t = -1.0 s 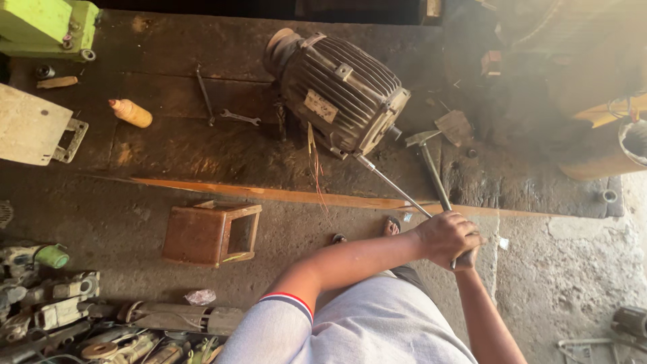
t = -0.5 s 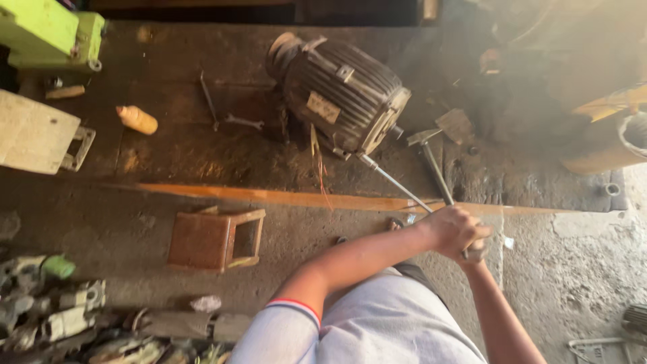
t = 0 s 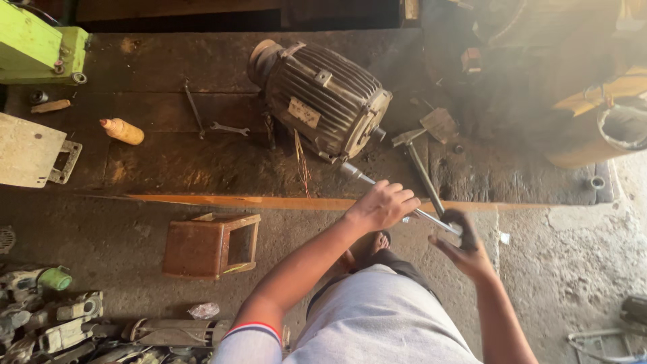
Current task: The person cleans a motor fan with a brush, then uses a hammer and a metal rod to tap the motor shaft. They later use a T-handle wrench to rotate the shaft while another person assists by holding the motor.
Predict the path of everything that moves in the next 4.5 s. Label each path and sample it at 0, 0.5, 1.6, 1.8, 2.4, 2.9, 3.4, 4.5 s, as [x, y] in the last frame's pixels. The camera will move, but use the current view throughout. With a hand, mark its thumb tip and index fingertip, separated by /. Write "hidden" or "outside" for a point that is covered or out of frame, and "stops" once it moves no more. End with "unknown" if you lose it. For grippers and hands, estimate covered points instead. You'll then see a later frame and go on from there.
metal T-handle socket wrench: [404, 203] [365, 97] [444, 172] [442, 166] [439, 162] stops
left hand: [415, 206]/[410, 202] [356, 120]/[355, 100] [455, 187]/[452, 175] [457, 185]/[457, 172] [465, 185]/[477, 176] [472, 185]/[474, 175] stops
right hand: [431, 240]/[444, 212] [422, 198]/[431, 176] [492, 213]/[492, 202] [494, 209]/[496, 200] [517, 195]/[497, 203] [500, 204]/[499, 201] [508, 198]/[527, 179] [502, 206]/[524, 197]

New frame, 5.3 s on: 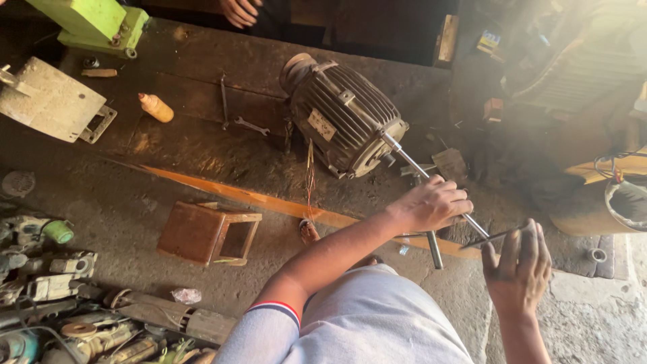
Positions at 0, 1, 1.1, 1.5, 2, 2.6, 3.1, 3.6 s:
right hand: [489, 245]/[517, 232] [490, 247]/[487, 240] [503, 235]/[488, 235] [491, 244]/[486, 249] [481, 239]/[488, 240] [488, 239]/[490, 239] [493, 244]/[490, 239] [490, 238]/[497, 235]

